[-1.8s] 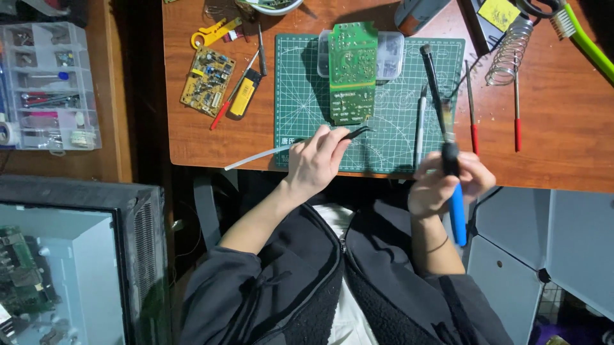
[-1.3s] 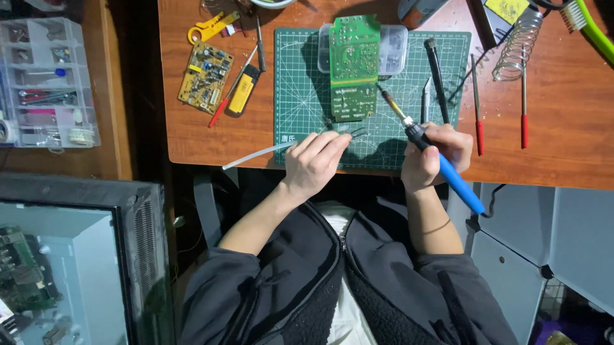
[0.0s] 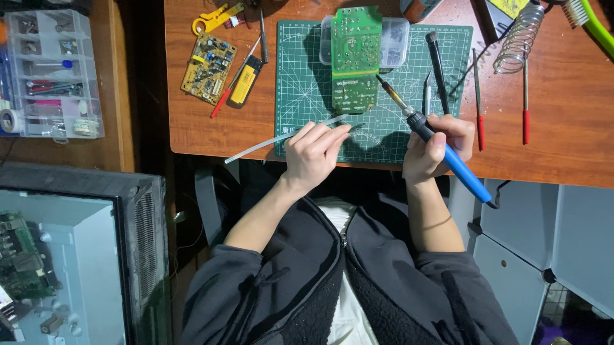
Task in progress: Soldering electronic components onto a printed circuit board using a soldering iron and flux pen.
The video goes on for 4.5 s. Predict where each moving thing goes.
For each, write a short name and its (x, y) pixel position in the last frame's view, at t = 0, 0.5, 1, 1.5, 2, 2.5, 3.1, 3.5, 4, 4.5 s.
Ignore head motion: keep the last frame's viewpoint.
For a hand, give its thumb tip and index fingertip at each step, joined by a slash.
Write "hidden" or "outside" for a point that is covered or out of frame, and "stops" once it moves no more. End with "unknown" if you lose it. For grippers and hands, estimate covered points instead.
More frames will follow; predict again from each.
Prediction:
blue soldering iron: (434, 140) (431, 150) (432, 154) (432, 154) (431, 155) (431, 155) (431, 154) (431, 154) (430, 154) (426, 157)
black curved tweezers: (347, 131) (349, 112) (346, 124) (346, 132) (349, 133) (350, 129) (350, 113) (349, 124) (350, 127) (348, 113)
left hand: (346, 132)/(352, 129) (342, 109)/(347, 103) (344, 122)/(352, 120) (340, 132)/(348, 125) (344, 133)/(351, 130) (346, 130)/(352, 126) (342, 115)/(351, 110) (345, 126)/(351, 122) (347, 127)/(351, 126) (344, 110)/(352, 107)
right hand: (439, 136)/(430, 126) (427, 130)/(430, 139) (432, 133)/(434, 143) (429, 133)/(431, 143) (427, 134)/(430, 142) (426, 134)/(429, 143) (431, 135)/(433, 145) (428, 134)/(431, 142) (427, 135)/(429, 142) (421, 135)/(422, 143)

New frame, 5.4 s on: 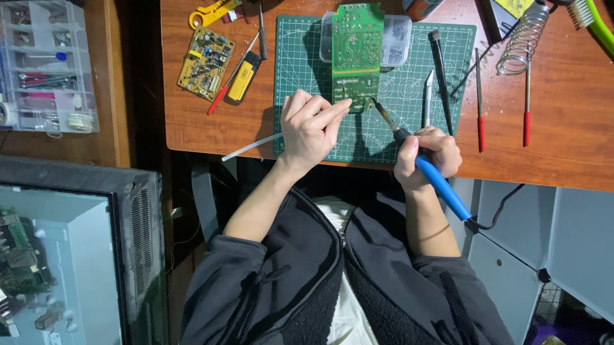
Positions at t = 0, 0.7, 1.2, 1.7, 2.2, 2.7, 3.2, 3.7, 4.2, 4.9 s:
left hand: (344, 106)/(354, 101) (345, 106)/(353, 101) (341, 106)/(348, 101) (341, 107)/(348, 100) (341, 107)/(350, 100) (344, 108)/(355, 100) (344, 107)/(355, 99) (344, 107)/(354, 98) (342, 108)/(349, 101) (320, 100)/(326, 89)

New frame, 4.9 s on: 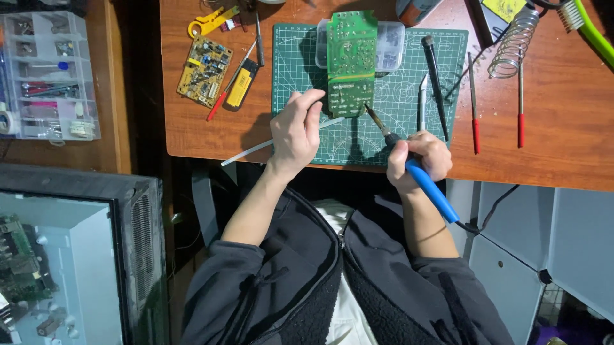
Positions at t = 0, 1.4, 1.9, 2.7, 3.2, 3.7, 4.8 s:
blue soldering iron: (410, 161) (415, 160) (416, 160) (423, 156) (422, 163) stops
left hand: (317, 105)/(323, 94) (342, 110)/(336, 93) (344, 108)/(333, 105) (346, 113)/(325, 104) (348, 114)/(325, 109) stops
right hand: (401, 139)/(403, 148) (409, 136)/(410, 146) (410, 135)/(412, 147) (410, 134)/(418, 144) (417, 139)/(417, 151) (413, 136)/(413, 146) (413, 135)/(414, 149)

